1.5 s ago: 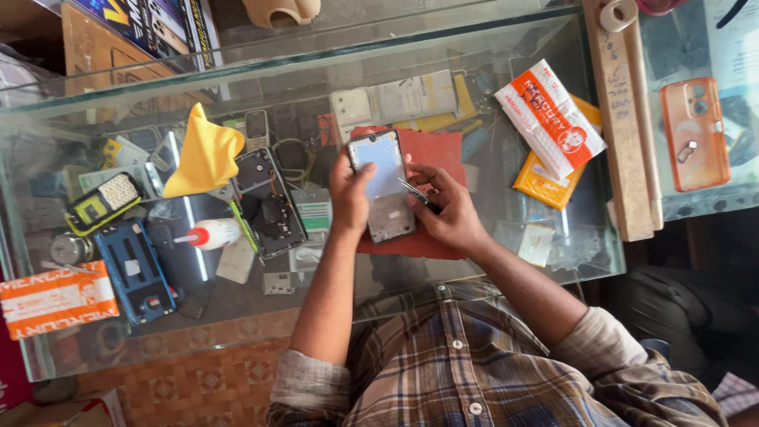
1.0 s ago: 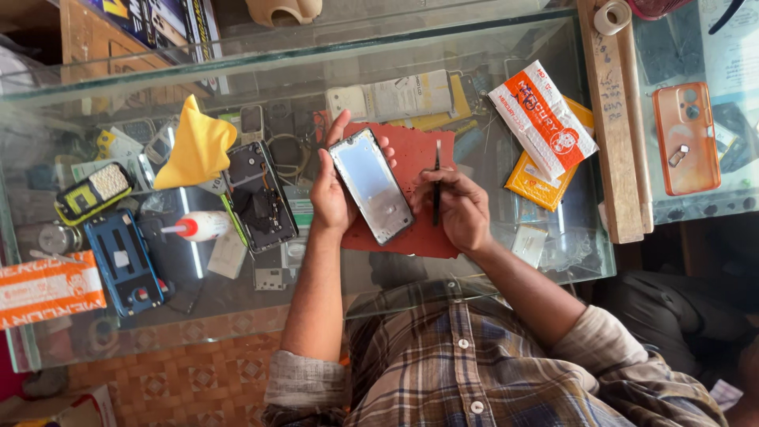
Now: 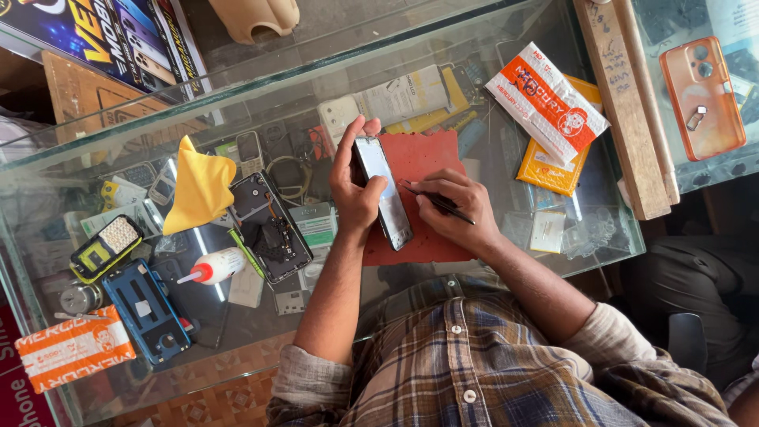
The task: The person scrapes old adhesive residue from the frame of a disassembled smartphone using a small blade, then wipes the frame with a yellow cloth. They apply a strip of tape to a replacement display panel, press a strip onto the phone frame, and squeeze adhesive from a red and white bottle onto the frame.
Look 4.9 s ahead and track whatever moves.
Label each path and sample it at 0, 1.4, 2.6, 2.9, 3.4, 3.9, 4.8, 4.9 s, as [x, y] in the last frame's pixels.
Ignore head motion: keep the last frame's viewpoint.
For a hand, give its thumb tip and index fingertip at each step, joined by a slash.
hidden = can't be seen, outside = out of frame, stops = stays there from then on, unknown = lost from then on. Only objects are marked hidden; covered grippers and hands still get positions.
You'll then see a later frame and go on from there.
silver smartphone frame: [383, 192] [371, 184] stops
black-handled small blade: [444, 205] [430, 188] [461, 244] [463, 245] [459, 250] stops
left hand: [375, 176]/[362, 120] [363, 166]/[348, 110] [358, 167]/[338, 115] stops
right hand: [422, 200]/[418, 186] [407, 179]/[401, 170] [435, 236]/[435, 228] [434, 236]/[434, 228] [432, 237]/[429, 229] stops

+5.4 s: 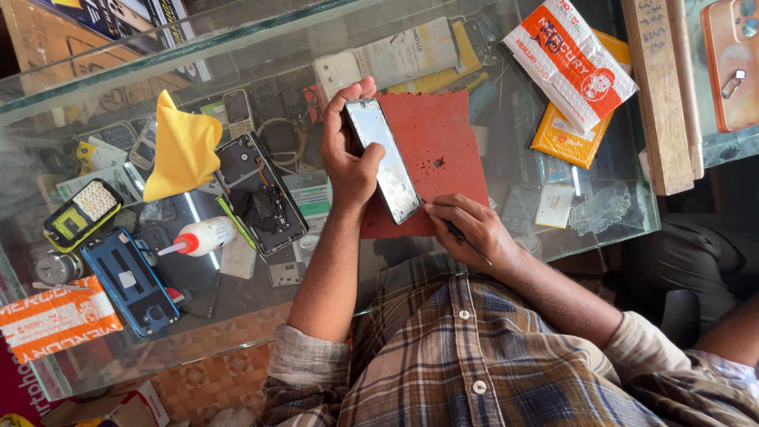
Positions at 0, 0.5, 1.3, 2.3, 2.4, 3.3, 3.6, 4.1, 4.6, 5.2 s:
black-handled small blade: [460, 236] [467, 234] [474, 231] [470, 229] [471, 229] [473, 226] [472, 226] [471, 228] [468, 221] [451, 199]
right hand: [436, 220]/[432, 210] [438, 218]/[439, 212] [451, 217]/[459, 214] [449, 217]/[456, 215] [449, 216]/[455, 215] [449, 211]/[460, 214] [448, 209]/[460, 213] [445, 210]/[459, 213] [444, 206]/[457, 212] [429, 182]/[442, 184]

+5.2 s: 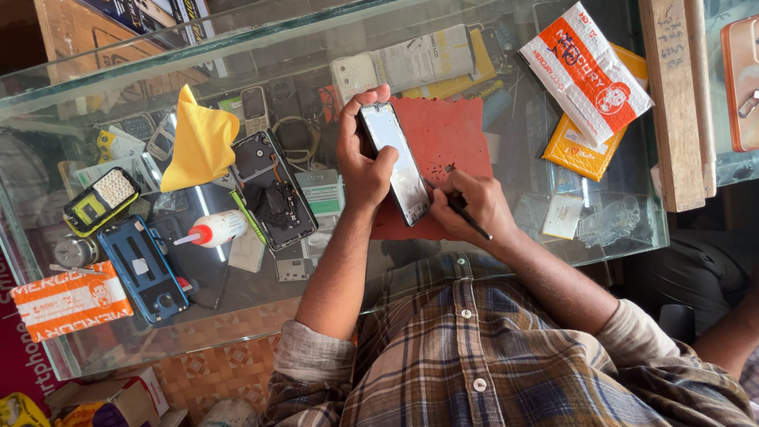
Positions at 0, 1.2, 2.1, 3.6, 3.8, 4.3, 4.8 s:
silver smartphone frame: [394, 164] [395, 163] [383, 162] [392, 173] [392, 171] [395, 176] [397, 182]
black-handled small blade: [458, 210] [487, 232] [500, 199] [477, 181] [477, 181] [478, 182] [478, 192]
left hand: [385, 147]/[373, 95] [390, 144]/[350, 96] [386, 156]/[379, 144] [404, 176]/[352, 143] [403, 176]/[350, 142] [407, 180]/[362, 149] [409, 181]/[368, 158]
right hand: [437, 192]/[450, 195] [460, 218]/[469, 225] [480, 177]/[476, 160] [456, 172]/[455, 165] [454, 174]/[454, 165] [453, 171]/[454, 163] [453, 179]/[454, 173]

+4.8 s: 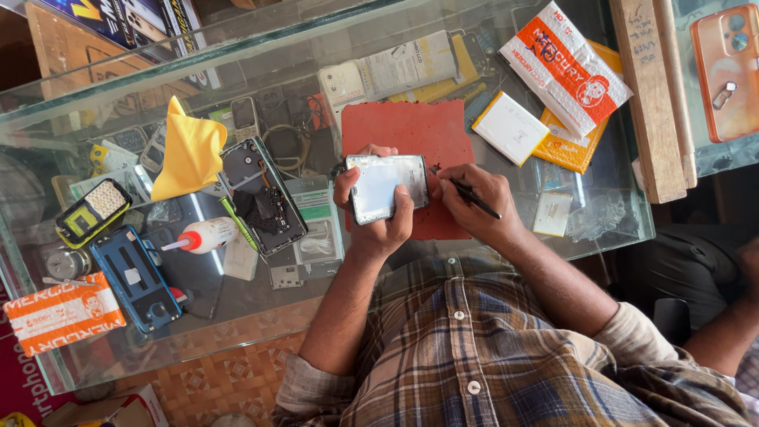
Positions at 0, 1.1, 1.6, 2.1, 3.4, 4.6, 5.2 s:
silver smartphone frame: [387, 187] [388, 201] stops
black-handled small blade: [468, 196] [474, 214] [475, 222] [470, 223] [465, 208] [465, 207] [478, 235]
left hand: [399, 186]/[357, 165] [432, 223]/[337, 188] [426, 226]/[350, 183] [429, 226]/[359, 188] [429, 221]/[354, 188] [430, 219]/[354, 186] [428, 223]/[357, 195]
right hand: [443, 184]/[445, 178] [451, 206]/[458, 194] [453, 208]/[458, 204] [449, 206]/[457, 205] [441, 195]/[449, 187] [442, 194]/[450, 190] [457, 219]/[465, 219]

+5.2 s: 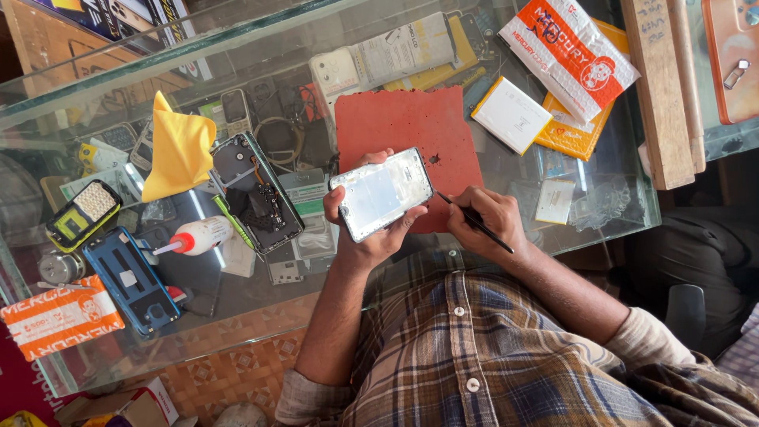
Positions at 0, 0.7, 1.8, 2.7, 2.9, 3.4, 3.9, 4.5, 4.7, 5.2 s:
black-handled small blade: [476, 223] [469, 221] [466, 224] [463, 226] [465, 226] [464, 219] [466, 219] [454, 204] [459, 209] [457, 210]
left hand: [423, 213]/[349, 187] [426, 212]/[350, 185] [423, 212]/[335, 182] [429, 214]/[352, 176] [431, 216]/[355, 180] [430, 214]/[358, 174] [425, 213]/[349, 174] [419, 211]/[340, 175] [418, 208]/[333, 170] [413, 207]/[333, 172]
right hand: [454, 207]/[462, 207] [447, 200]/[456, 202] [445, 202]/[451, 202] [442, 206]/[453, 207] [442, 206]/[453, 205] [442, 201]/[456, 201] [442, 199]/[452, 196] [434, 191]/[445, 189] [435, 189]/[446, 186] [437, 195]/[448, 194]

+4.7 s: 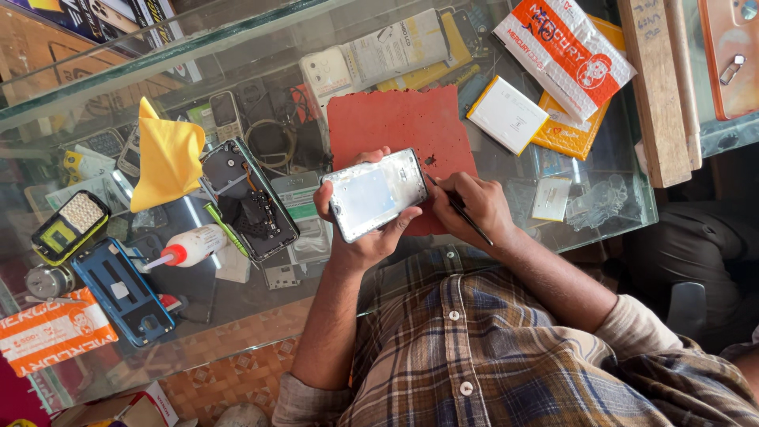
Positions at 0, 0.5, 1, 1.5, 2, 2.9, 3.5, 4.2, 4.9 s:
silver smartphone frame: [375, 195] [370, 194] [371, 195] [372, 196] [361, 189] [359, 182] [358, 183] [363, 188] [349, 178]
black-handled small blade: [460, 211] [458, 213] [455, 222] [451, 214] [455, 192] [451, 193] [456, 191] [457, 202] [424, 187]
left hand: [419, 214]/[330, 178] [414, 213]/[330, 180] [413, 215]/[332, 184] [422, 217]/[377, 157] [412, 201]/[356, 151] [408, 192]/[352, 146] [407, 192]/[353, 147] [410, 194]/[360, 158] [400, 186]/[350, 155]
right hand: [435, 192]/[446, 188] [437, 198]/[448, 196] [435, 208]/[447, 206] [428, 199]/[429, 185] [430, 180]/[423, 159] [430, 186]/[424, 177] [428, 183]/[430, 179] [428, 188]/[431, 189] [412, 174]/[404, 168]

